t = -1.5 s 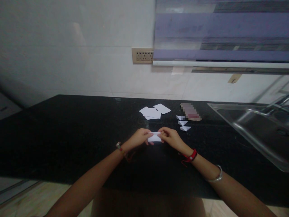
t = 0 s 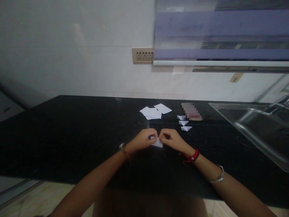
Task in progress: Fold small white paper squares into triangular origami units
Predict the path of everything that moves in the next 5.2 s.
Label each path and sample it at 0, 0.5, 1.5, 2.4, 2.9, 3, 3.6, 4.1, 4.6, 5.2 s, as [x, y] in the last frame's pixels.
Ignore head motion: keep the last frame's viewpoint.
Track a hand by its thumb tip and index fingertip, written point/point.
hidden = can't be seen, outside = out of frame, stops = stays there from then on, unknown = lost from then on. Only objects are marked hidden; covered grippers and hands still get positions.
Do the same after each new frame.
small white origami paper: [158, 143] [150, 134] [159, 136] [159, 135] [160, 140] [160, 140] [159, 141] stops
left hand: [155, 139]/[156, 141] [149, 132]/[149, 134] [158, 142]/[159, 133] [152, 132]/[157, 126] [156, 144]/[158, 140] [156, 144]/[159, 139] stops
right hand: [162, 139]/[161, 141] [165, 133]/[164, 134] [163, 132]/[162, 134] [164, 133]/[159, 130] [164, 135]/[162, 131] [165, 136]/[161, 131] [164, 138]/[160, 139] stops

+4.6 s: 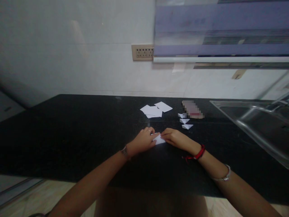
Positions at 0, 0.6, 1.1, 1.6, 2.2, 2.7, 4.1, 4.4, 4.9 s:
left hand: [155, 141]/[160, 134] [156, 141]/[159, 135] [156, 141]/[160, 135] [155, 139]/[159, 135] [154, 139]/[159, 135] [155, 139]/[160, 133] [154, 138]/[155, 132] [154, 138]/[156, 133] [153, 141]/[158, 140]

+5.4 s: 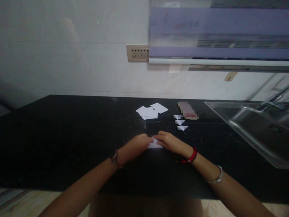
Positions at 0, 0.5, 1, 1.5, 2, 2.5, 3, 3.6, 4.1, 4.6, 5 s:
left hand: [148, 144]/[153, 143] [150, 142]/[153, 143] [148, 143]/[149, 144] [144, 145]/[146, 147] [149, 149]/[151, 147] [150, 146]/[150, 147] [149, 143]/[150, 144] [151, 143]/[152, 142] [150, 141]/[153, 141] [147, 144]/[150, 146] [147, 145]/[152, 147]
right hand: [157, 143]/[152, 140] [157, 143]/[152, 140] [156, 142]/[152, 141] [157, 143]/[151, 139] [157, 143]/[152, 140] [158, 147]/[156, 145] [158, 142]/[157, 145] [159, 141]/[157, 142] [159, 140]/[157, 141] [162, 143]/[159, 147] [163, 143]/[160, 147]

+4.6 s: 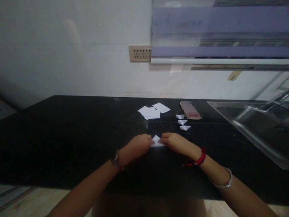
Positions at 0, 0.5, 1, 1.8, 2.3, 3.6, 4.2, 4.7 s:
left hand: [150, 144]/[152, 146] [150, 144]/[155, 146] [145, 143]/[151, 146] [142, 144]/[147, 147] [148, 144]/[150, 143] [150, 136]/[152, 135] [149, 138]/[148, 141] [147, 141]/[148, 142]
right hand: [165, 142]/[161, 146] [166, 143]/[163, 147] [173, 143]/[166, 146] [167, 144]/[160, 146] [163, 146]/[160, 145] [161, 137]/[158, 137] [160, 142]/[161, 144] [161, 146]/[161, 147]

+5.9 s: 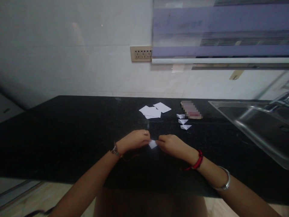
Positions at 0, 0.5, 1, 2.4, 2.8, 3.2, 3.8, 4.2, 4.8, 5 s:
small white origami paper: [153, 144] [152, 144] [152, 143] [153, 143] [154, 136] [154, 136] [155, 132] stops
left hand: [150, 142]/[148, 143] [150, 143]/[152, 143] [148, 142]/[148, 144] [148, 137]/[149, 136] [148, 136]/[153, 132] [152, 133]/[151, 134] [150, 135]/[151, 134] [150, 135]/[150, 134] [155, 134]/[152, 126] [155, 134]/[152, 125]
right hand: [161, 146]/[160, 146] [160, 147]/[157, 145] [161, 147]/[161, 147] [159, 144]/[157, 141] [160, 139]/[160, 141] [159, 139]/[158, 140] [161, 136]/[158, 135] [161, 136]/[158, 132] [158, 137]/[154, 136] [158, 137]/[154, 135]

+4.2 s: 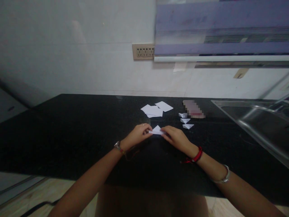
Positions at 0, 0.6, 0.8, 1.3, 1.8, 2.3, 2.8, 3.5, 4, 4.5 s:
left hand: [152, 134]/[152, 132] [157, 133]/[154, 124] [157, 133]/[154, 124] [155, 132]/[154, 124] [156, 133]/[157, 131] [153, 131]/[156, 130] [155, 132]/[157, 132] [159, 134]/[157, 131] [158, 131]/[157, 132] [157, 130]/[156, 132]

